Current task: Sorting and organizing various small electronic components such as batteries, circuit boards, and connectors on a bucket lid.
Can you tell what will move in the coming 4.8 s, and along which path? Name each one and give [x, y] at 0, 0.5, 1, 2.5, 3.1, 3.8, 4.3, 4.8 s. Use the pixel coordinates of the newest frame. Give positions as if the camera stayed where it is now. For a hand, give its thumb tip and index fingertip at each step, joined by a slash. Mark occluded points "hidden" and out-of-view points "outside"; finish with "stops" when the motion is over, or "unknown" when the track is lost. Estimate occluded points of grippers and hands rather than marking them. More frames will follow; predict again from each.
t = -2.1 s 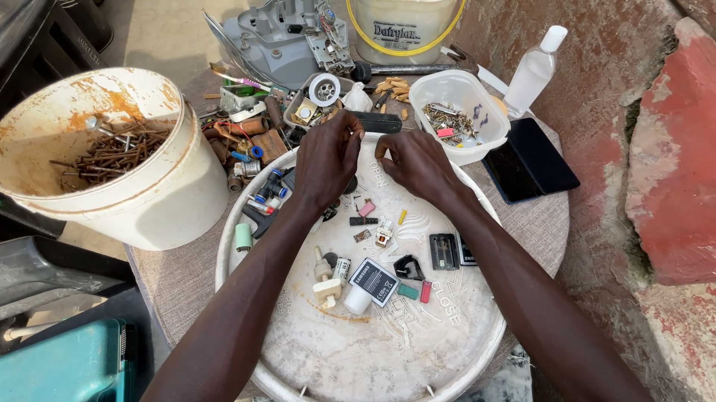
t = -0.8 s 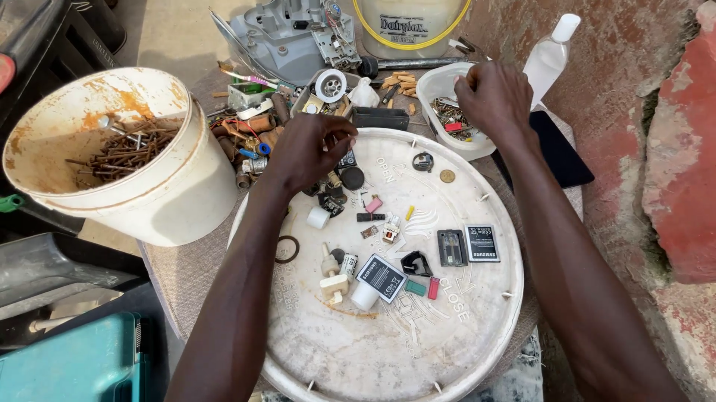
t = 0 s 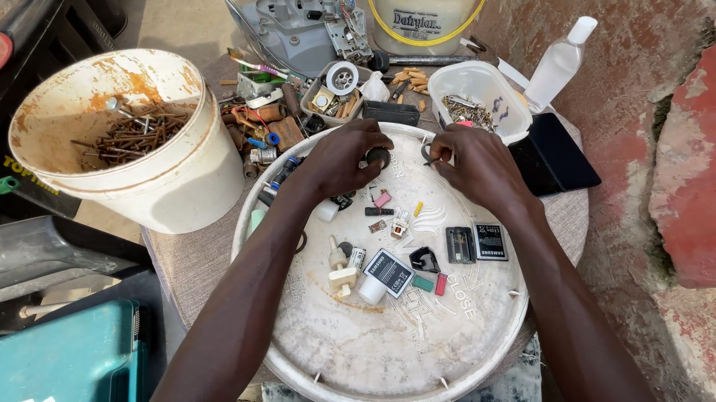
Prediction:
Samsung phone battery: [490, 241] [490, 241] [490, 241] [490, 241] [490, 241] [490, 241] [490, 241] [526, 215]
black plastic ring: [430, 153] [401, 194] stops
left hand: [377, 162]/[389, 149] [382, 153]/[394, 149] [423, 162]/[436, 158] [406, 129]/[414, 123] [412, 122]/[426, 111] [420, 89]/[420, 56] [417, 105]/[422, 68] [459, 261]/[482, 242]
right hand: [441, 169]/[435, 165] [429, 166]/[425, 162] [458, 148]/[452, 134] [449, 150]/[445, 150] [450, 123]/[451, 134] [483, 65]/[477, 82] [494, 238]/[490, 210] [511, 226]/[526, 212]

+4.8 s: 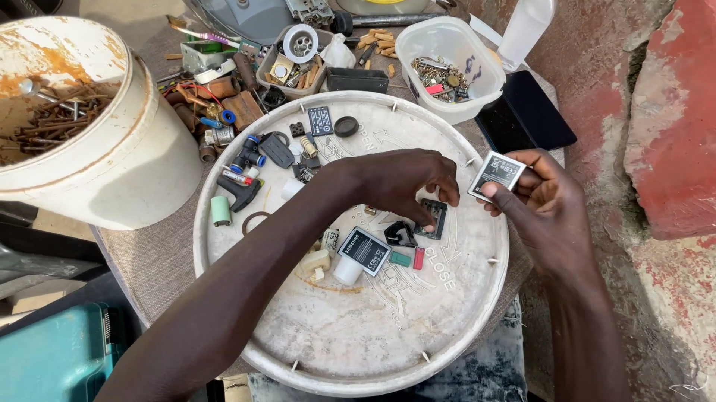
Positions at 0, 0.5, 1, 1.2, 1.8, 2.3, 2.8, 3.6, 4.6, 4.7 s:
Samsung phone battery: [497, 178] [516, 219] [442, 241] [452, 236] [458, 231] stops
black rectangular battery holder: [431, 219] [406, 143] [373, 91] [363, 78] [338, 66] [334, 63] [328, 59] [322, 46] hidden hidden
small red block: [418, 258] [418, 258] [421, 229] [424, 226] [421, 231] [409, 239] [436, 202] [437, 183] hidden hidden
small green block: [399, 259] [399, 259] [399, 259] [399, 259] [399, 259] [382, 245] [421, 194] [417, 164] hidden hidden
black plastic bracket: [399, 234] [399, 234] [399, 234] [399, 234] [399, 234] [399, 234] [399, 234] [438, 167] hidden hidden
left hand: [433, 230]/[455, 209] [417, 158]/[416, 150] [385, 93]/[393, 79] [363, 77]/[372, 62] [341, 63]/[358, 62] [341, 59]/[356, 57] [341, 58]/[347, 56] [326, 54]/[331, 37] [296, 39]/[307, 30] [292, 41]/[305, 35]
right hand: [484, 190]/[499, 174] [486, 198]/[505, 214] [420, 238]/[415, 224] [425, 234]/[422, 221] [423, 247]/[425, 212] [399, 245]/[388, 228] [437, 183]/[427, 178] [463, 114]/[431, 148] [381, 34]/[378, 39] [368, 56]/[375, 50]

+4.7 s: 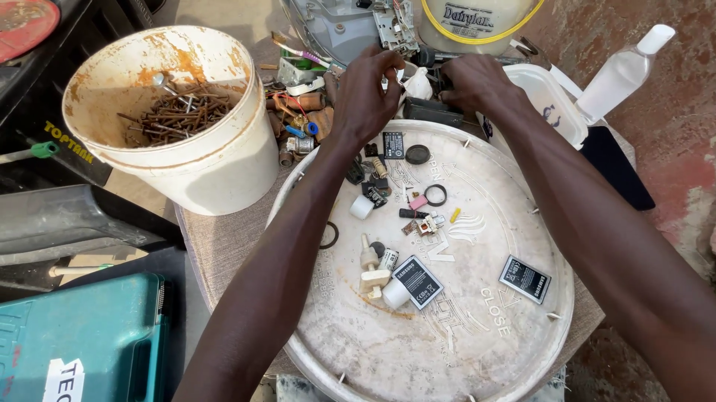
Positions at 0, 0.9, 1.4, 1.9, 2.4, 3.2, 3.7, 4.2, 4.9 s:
beige threaded plug: [379, 168] [379, 168] [379, 168] [379, 168] hidden hidden hidden [370, 132] hidden
left hand: [389, 74]/[401, 70] [361, 139]/[371, 143] [365, 126]/[382, 111] [364, 102]/[375, 108] [391, 168]/[379, 157] [369, 117]/[369, 130] [375, 114]/[379, 137] [366, 109]/[383, 115] [372, 95]/[372, 125]
right hand: [447, 93]/[455, 88] [420, 128]/[398, 129] [399, 163]/[388, 153] [404, 140]/[401, 138] [403, 146]/[406, 151] [404, 176]/[400, 176] [541, 66]/[543, 75] [395, 176]/[381, 160] [388, 185]/[380, 176]

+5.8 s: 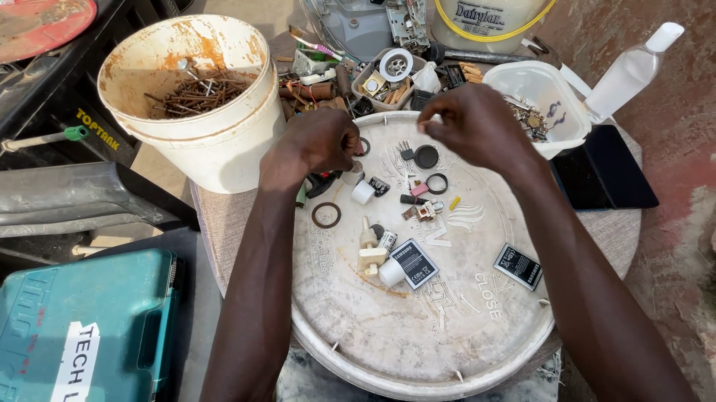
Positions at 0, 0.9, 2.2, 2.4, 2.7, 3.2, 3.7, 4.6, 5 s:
small black battery with white print: hidden hidden [530, 124] [496, 132] [486, 141] [481, 144] [477, 147] hidden hidden
left hand: [346, 168]/[344, 161] [314, 228]/[327, 212] [437, 90]/[440, 115] [435, 89]/[440, 105] [428, 101]/[434, 115] [425, 118]/[431, 121] [437, 117]/[442, 115] [438, 101]/[441, 104] [399, 77]/[427, 93]
right hand: [426, 127]/[420, 123] [378, 145]/[372, 147] [519, 56]/[487, 88] [484, 72]/[446, 101] [465, 94]/[441, 112] [451, 131]/[435, 108] [454, 118]/[438, 97] [444, 110]/[444, 113] [519, 95]/[520, 90]

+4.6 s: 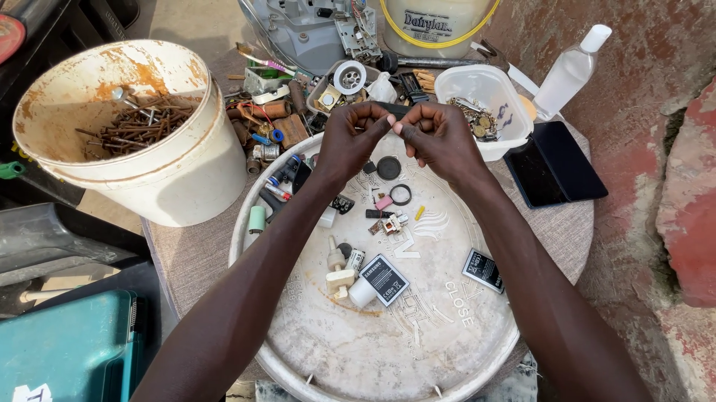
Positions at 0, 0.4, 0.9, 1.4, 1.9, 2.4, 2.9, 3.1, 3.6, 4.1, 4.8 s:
black and blue pipe fitting: hidden hidden hidden hidden hidden hidden hidden hidden hidden [324, 193] [334, 165]
beige threaded plug: hidden [361, 135] [393, 184] [393, 184] [391, 172] [388, 161] hidden hidden hidden hidden hidden
dark key fob shell: hidden hidden hidden hidden hidden hidden [298, 181] [298, 181] [298, 181] [344, 186] [362, 204]
left hand: [392, 114]/[396, 116] [351, 92]/[382, 104] [373, 103]/[392, 118] [362, 108]/[379, 121] [361, 116]/[376, 122] [352, 120]/[368, 113] [393, 116]/[411, 77] [316, 69]/[329, 34] [267, 58]/[289, 41] [267, 61]/[290, 41] [261, 207]/[281, 192]
right hand: [400, 122]/[400, 125] [470, 102]/[471, 96] [377, 124]/[365, 123] [389, 163]/[390, 165] [393, 183]/[393, 182] [392, 167]/[381, 159] [400, 90]/[396, 104] [394, 32]/[405, 66] [379, 86]/[380, 76] [361, 188]/[317, 187] [334, 155]/[326, 151]

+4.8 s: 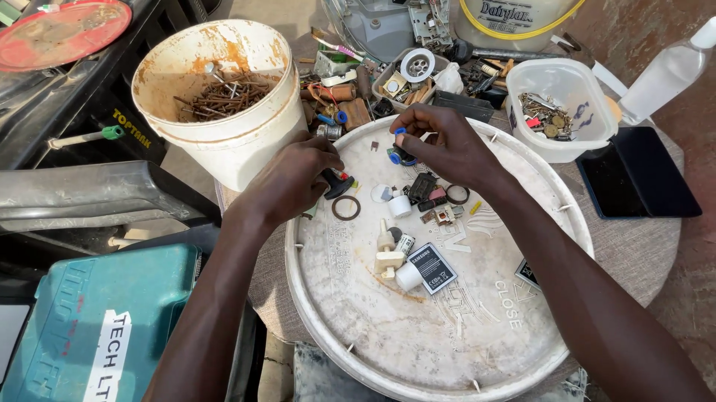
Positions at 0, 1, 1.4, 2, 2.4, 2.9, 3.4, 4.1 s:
black and blue pipe fitting: [401, 147] [419, 204] [414, 214] [432, 198] [431, 214] [501, 164] hidden hidden
black T-shaped handle: [337, 185] [354, 142] [379, 123] [347, 214] [360, 240] [332, 194] hidden hidden
cream plastic block with pegs: [389, 260] [389, 260] [389, 260] [389, 260] [383, 253] [362, 203] [339, 201] hidden
cream plastic nozzle: [385, 238] [385, 238] [398, 237] [367, 214] [371, 200] [375, 182] [354, 165] hidden
white cylinder with printed label: [404, 245] [404, 245] [404, 245] [404, 245] [406, 239] [470, 134] hidden hidden
white plastic cap: [408, 277] [408, 277] [408, 277] [408, 277] [408, 277] [408, 277] [407, 277] [494, 212]
left hand: [325, 182]/[345, 170] [353, 151]/[374, 136] [385, 129]/[393, 112] [374, 221]/[378, 211] [386, 260]/[388, 240] [354, 196]/[358, 187] [342, 171]/[337, 175] [408, 217]/[410, 194]
right hand: [402, 137]/[394, 133] [402, 229]/[383, 230] [404, 238]/[396, 230] [414, 220]/[410, 223] [418, 238]/[401, 228] [479, 145]/[452, 141] [403, 289]/[403, 271] [468, 222]/[460, 203]

